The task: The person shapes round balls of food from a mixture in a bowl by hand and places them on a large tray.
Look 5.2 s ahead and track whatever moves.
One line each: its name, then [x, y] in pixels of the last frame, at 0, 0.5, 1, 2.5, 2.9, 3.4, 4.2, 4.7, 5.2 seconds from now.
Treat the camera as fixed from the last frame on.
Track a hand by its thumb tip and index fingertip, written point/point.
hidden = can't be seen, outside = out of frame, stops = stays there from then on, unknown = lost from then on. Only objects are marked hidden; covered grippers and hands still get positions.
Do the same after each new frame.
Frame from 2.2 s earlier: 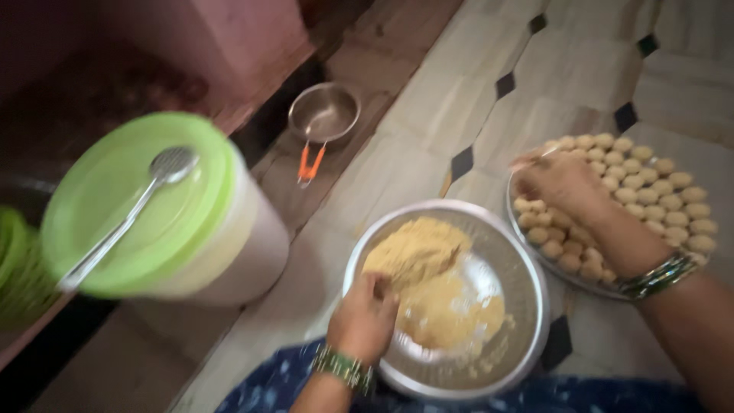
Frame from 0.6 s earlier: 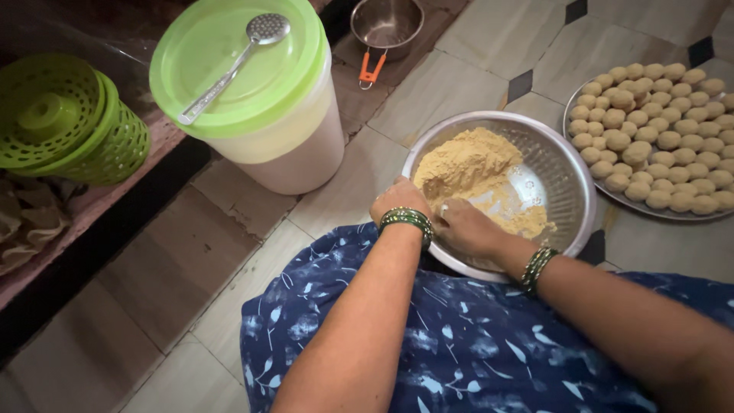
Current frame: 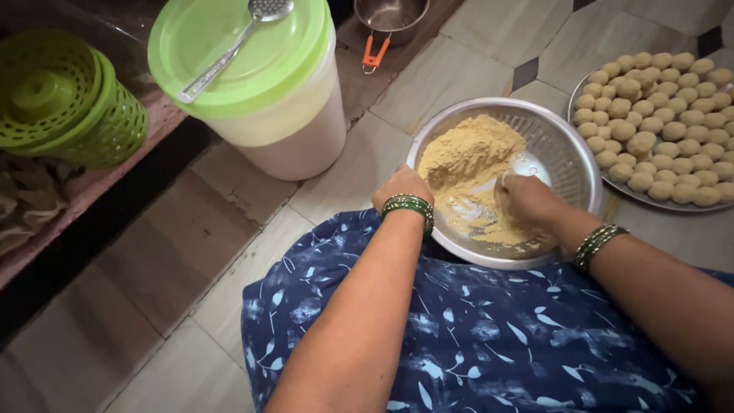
right hand: [503, 196]/[501, 194] [525, 237]/[532, 218] [494, 192]/[496, 189] [513, 198]/[509, 189] [515, 187]/[517, 182] [509, 222]/[520, 186] [493, 199]/[506, 189] [500, 194]/[506, 193] [493, 230]/[488, 205]

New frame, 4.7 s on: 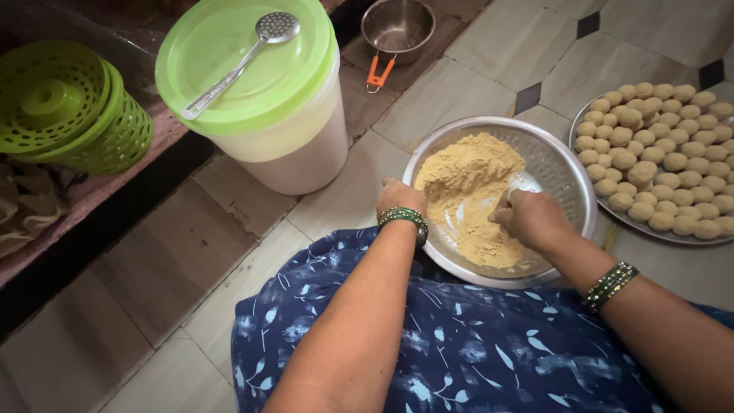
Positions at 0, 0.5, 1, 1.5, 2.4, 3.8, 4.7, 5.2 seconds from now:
round yellow dough ball: hidden hidden hidden hidden hidden [479, 227] [481, 216] [491, 215]
left hand: [410, 192]/[391, 187] [415, 191]/[392, 187] [414, 192]/[394, 187] [415, 190]/[394, 187] [408, 188]/[400, 189] [438, 155]/[435, 155] [394, 175]/[396, 180] [407, 188]/[390, 176]
right hand: [496, 217]/[502, 216] [488, 251]/[484, 226] [496, 224]/[498, 222] [465, 223]/[465, 220] [498, 254]/[501, 248] [462, 215]/[456, 218] [474, 190]/[470, 192] [496, 172]/[488, 194]

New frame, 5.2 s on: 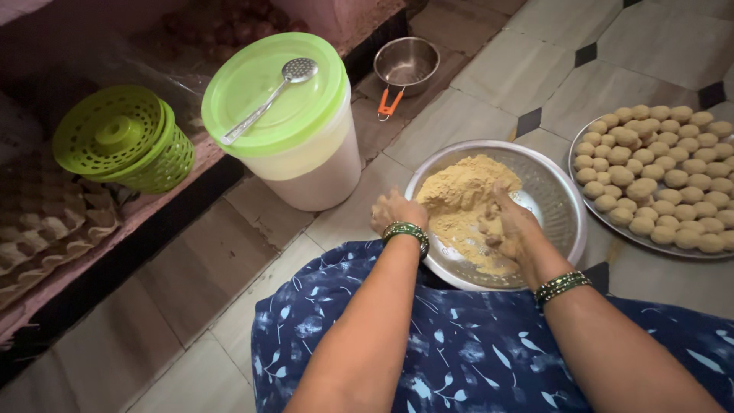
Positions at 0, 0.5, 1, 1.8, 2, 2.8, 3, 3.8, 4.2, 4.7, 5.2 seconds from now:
round yellow dough ball: [493, 226] [499, 224] [503, 224] [529, 222] [511, 227] [500, 217] [513, 195] [502, 206] [515, 208] [515, 192] [513, 211]
left hand: [414, 202]/[399, 192] [414, 177]/[399, 163] [396, 196]/[390, 185] [407, 222]/[406, 212] [414, 216]/[410, 205] [421, 197]/[419, 186] stops
right hand: [496, 186]/[490, 207] [485, 197]/[488, 210] [496, 200]/[488, 206] [532, 174]/[528, 204] [516, 198]/[506, 206] [499, 181]/[494, 201] [518, 176]/[498, 185] [506, 183]/[494, 195] [518, 165]/[512, 195] [520, 170]/[500, 186] [519, 166]/[517, 198]

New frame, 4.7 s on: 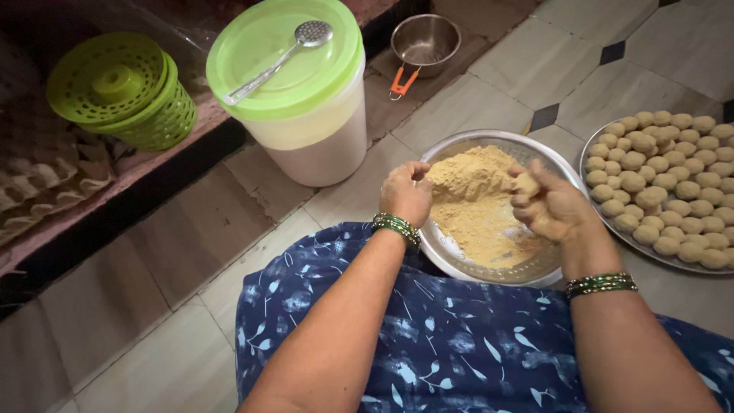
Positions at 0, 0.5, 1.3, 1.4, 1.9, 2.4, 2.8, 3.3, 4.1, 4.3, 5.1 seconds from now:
round yellow dough ball: [525, 185] [521, 204] [521, 203] [517, 204] [524, 198] [523, 183] [526, 202] [528, 192] [532, 186] [526, 198] [529, 195]
right hand: [534, 162]/[511, 177] [533, 158]/[527, 190] [531, 159]/[527, 192] [522, 162]/[518, 192] [536, 155]/[525, 183] [531, 161]/[510, 177] [539, 154]/[533, 188] [535, 158]/[512, 179] [538, 156]/[509, 176] [539, 154]/[525, 185] [540, 153]/[528, 181]

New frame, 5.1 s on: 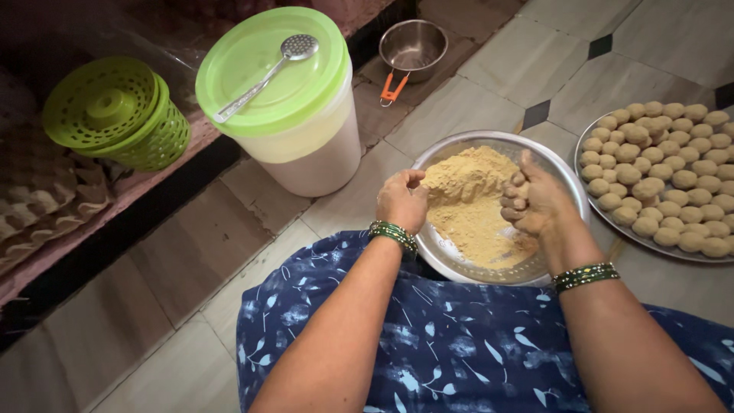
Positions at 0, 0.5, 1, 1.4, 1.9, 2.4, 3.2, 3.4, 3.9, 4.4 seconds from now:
round yellow dough ball: [518, 193] [494, 201] [515, 191] [503, 208] [514, 196] [489, 205] [498, 203] [528, 181] [512, 206] [522, 195]
right hand: [527, 151]/[517, 179] [474, 213]/[479, 199] [530, 152]/[509, 178] [509, 166]/[501, 194] [521, 154]/[508, 184] [499, 175]/[486, 194] [506, 170]/[494, 188] [535, 153]/[511, 171] [519, 164]/[511, 193] [531, 151]/[519, 183]

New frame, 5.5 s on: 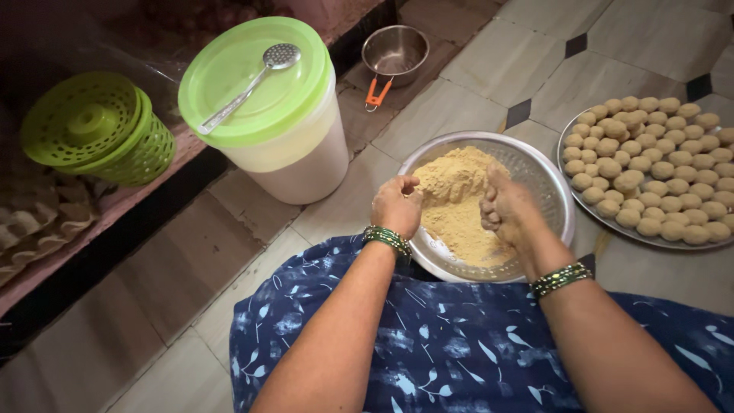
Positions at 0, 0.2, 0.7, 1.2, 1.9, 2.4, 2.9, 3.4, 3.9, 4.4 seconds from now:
round yellow dough ball: [494, 208] [483, 190] [496, 197] [506, 172] [487, 179] [489, 205] [497, 192] [477, 191] [495, 200] [503, 183]
right hand: [491, 164]/[490, 191] [484, 172]/[471, 182] [495, 154]/[499, 188] [512, 145]/[491, 162] [496, 158]/[477, 172] [488, 160]/[490, 191] [504, 152]/[491, 177] [478, 171]/[467, 181] [493, 157]/[496, 189] [509, 150]/[488, 174]

